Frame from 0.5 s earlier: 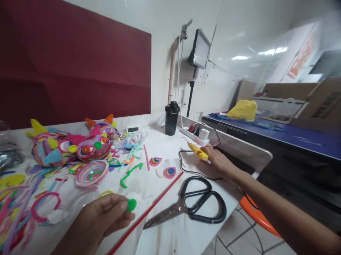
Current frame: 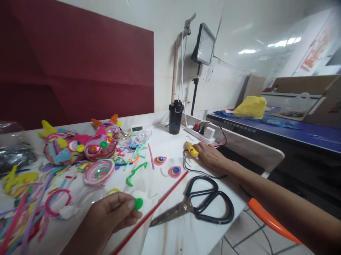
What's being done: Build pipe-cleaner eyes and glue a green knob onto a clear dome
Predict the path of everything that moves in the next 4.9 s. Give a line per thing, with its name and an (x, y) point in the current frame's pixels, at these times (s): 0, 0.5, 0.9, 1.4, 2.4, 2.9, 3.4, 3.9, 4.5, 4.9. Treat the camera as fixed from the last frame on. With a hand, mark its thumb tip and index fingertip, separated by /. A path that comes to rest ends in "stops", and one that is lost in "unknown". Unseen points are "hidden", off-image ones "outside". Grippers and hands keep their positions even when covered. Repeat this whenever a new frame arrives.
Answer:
yellow hot glue gun: (192, 149) (198, 157) stops
green pipe-cleaner knob: (138, 203) (140, 208) (140, 212) (144, 212) (143, 218) (142, 219) (141, 221) (142, 222) (142, 221) (143, 212)
left hand: (142, 200)/(134, 202) (139, 203)/(135, 207) (141, 208)/(138, 212) (144, 208)/(138, 211) (146, 212)/(141, 216) (143, 214)/(139, 217) (140, 218)/(138, 218) (144, 218)/(138, 222) (140, 217)/(139, 220) (142, 209)/(141, 216)
right hand: (195, 156)/(194, 150) (164, 201)/(161, 201) (139, 211)/(145, 209) (145, 208)/(147, 212) (144, 211)/(146, 218) (141, 212)/(144, 219) (139, 222)/(144, 220) (142, 225)/(147, 220) (146, 220)/(146, 220) (147, 212)/(146, 214)

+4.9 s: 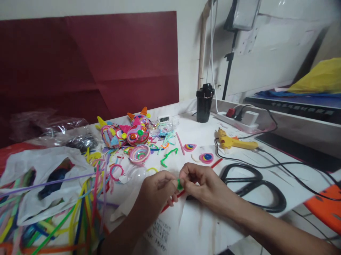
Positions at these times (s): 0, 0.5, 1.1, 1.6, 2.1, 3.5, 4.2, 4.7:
left hand: (178, 181)/(178, 187) (177, 186)/(179, 193) (173, 181)/(173, 187) (173, 180)/(172, 187) (174, 180)/(173, 186) (178, 179)/(177, 193) (178, 177)/(175, 191) (163, 169)/(166, 174)
right hand: (183, 184)/(182, 186) (184, 187)/(185, 191) (177, 181)/(180, 187) (178, 185)/(181, 188) (179, 185)/(183, 188) (177, 179)/(185, 186) (174, 180)/(184, 184) (183, 174)/(190, 184)

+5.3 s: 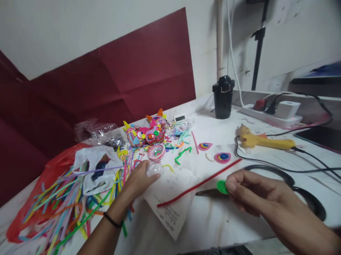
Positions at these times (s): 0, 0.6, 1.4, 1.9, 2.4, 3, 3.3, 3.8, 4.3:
green pipe-cleaner knob: (222, 187) (240, 193) (208, 151) (191, 153) stops
clear plastic dome: (154, 170) (148, 163) (193, 161) stops
long red pipe cleaner: (201, 183) (201, 183) (201, 183) (201, 183) (201, 183) (201, 183) (201, 183) (201, 183) (187, 188)
left hand: (157, 175)/(151, 165) (157, 168)/(146, 154) (196, 167)/(189, 150) (173, 171)/(174, 163) (172, 169)/(172, 164) (171, 170)/(171, 163) (172, 169)/(171, 164) (172, 170)/(172, 165) (170, 168)/(171, 165)
right hand: (225, 180)/(231, 199) (245, 186)/(247, 207) (205, 148)/(216, 154) (188, 152)/(195, 155) (189, 152)/(193, 155) (193, 153)/(193, 149) (193, 158)/(187, 154) (191, 158)/(186, 154) (208, 163)/(203, 165)

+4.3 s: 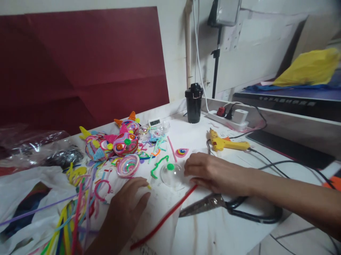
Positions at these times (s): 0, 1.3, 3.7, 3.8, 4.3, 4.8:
green pipe-cleaner knob: (170, 167) (170, 167) (170, 167) (170, 167) (170, 168) (163, 169)
clear plastic dome: (173, 175) (173, 175) (173, 175) (173, 175) (174, 175) (166, 178)
long red pipe cleaner: (169, 213) (152, 162) (164, 155) stops
white paper sheet with writing: (156, 216) (156, 216) (156, 216) (156, 216) (149, 234) (143, 239)
left hand: (147, 191)/(148, 185) (131, 219)/(130, 206) (154, 219)/(155, 193) (164, 198)/(160, 175) (177, 188)/(169, 156) (172, 190)/(162, 154)
right hand: (190, 178)/(185, 180) (170, 145)/(170, 145) unknown

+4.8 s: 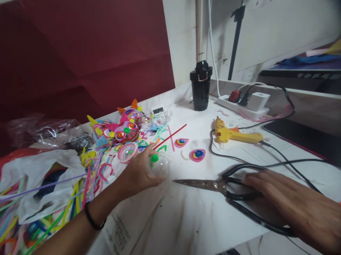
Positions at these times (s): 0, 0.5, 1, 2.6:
green pipe-cleaner knob: (155, 159) (161, 189) (164, 195) hidden
clear plastic dome: (158, 167) (166, 198) (168, 202) hidden
large black-handled scissors: hidden (218, 171) (223, 169) (259, 203)
white paper sheet with writing: (133, 216) (113, 203) (120, 207) (120, 207)
left hand: (163, 179)/(156, 144) (168, 217)/(162, 169) (170, 219)/(164, 180) unknown

